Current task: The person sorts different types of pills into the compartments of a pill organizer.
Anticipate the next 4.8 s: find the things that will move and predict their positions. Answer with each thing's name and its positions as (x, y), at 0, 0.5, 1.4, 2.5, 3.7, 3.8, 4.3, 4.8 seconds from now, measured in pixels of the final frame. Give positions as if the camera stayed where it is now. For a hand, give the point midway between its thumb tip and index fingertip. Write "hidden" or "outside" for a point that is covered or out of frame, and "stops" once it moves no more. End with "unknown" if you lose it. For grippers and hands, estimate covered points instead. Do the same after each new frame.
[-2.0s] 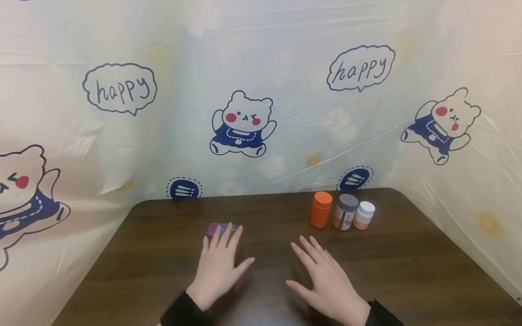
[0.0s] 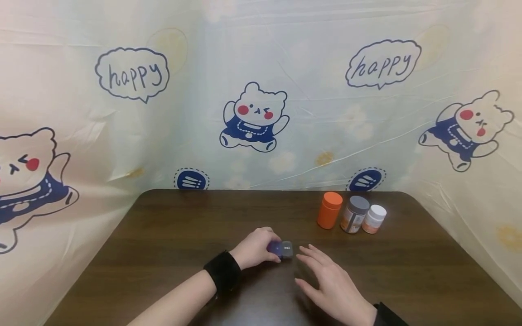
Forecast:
left hand: (279, 255) (282, 256) (282, 259) (282, 256) (281, 245) (280, 244) (273, 246) (273, 256)
right hand: (295, 271) (295, 258) (287, 256) (284, 233) (297, 209) (304, 202) (324, 199) (320, 203)

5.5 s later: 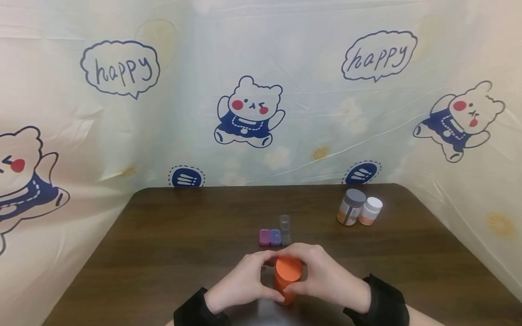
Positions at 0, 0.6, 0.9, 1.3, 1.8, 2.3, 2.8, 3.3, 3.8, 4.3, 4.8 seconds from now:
left hand: (285, 276) (294, 281) (293, 283) (292, 286) stops
right hand: (276, 275) (279, 265) (280, 269) (284, 267) (289, 272) (272, 268) (289, 267) (279, 272) (268, 268) (287, 267) (278, 272)

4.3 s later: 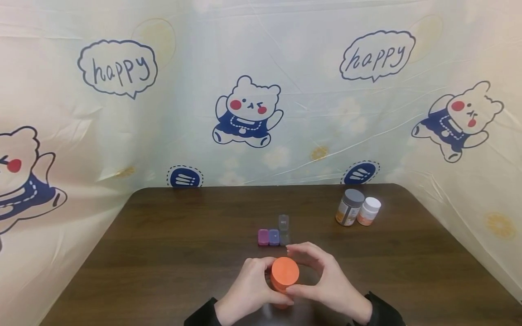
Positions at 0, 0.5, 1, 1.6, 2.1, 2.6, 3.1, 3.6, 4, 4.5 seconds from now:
orange bottle cap: (285, 271) (285, 272) (285, 270) (285, 271) (285, 271) (284, 270) (285, 271) (284, 270) (283, 274) (312, 244)
right hand: (285, 267) (276, 273) (275, 266) (279, 270) (270, 265) (287, 267) (274, 271) (272, 280) (272, 283) (305, 253)

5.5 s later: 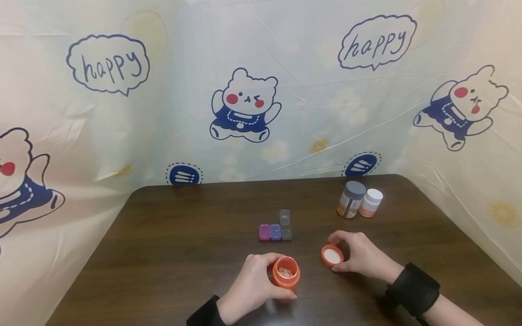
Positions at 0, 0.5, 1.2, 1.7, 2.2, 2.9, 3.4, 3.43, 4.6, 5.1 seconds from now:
orange pill bottle: (285, 277) (286, 275) (295, 256) (308, 218) (307, 219) (305, 224) (305, 226) (305, 226) (302, 221) (300, 222)
left hand: (292, 280) (293, 278) (299, 255) (271, 231) (275, 235) stops
right hand: (328, 259) (302, 272) (289, 260) (303, 218) (301, 225) (303, 228) (303, 228) (303, 228) (302, 222) (299, 224)

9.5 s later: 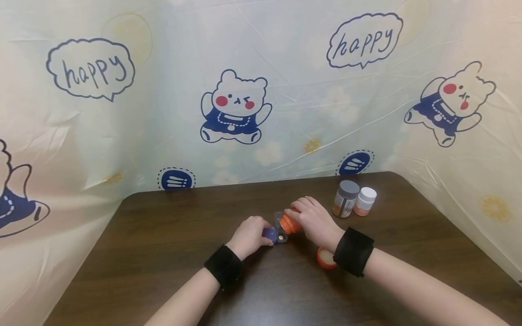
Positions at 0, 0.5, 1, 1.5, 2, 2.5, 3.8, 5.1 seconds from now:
orange pill bottle: (291, 222) (290, 222) (291, 219) (291, 222) (289, 222) (289, 222) (295, 215) (283, 283)
right hand: (292, 221) (291, 220) (290, 218) (292, 220) (290, 221) (289, 222) (292, 218) (275, 283)

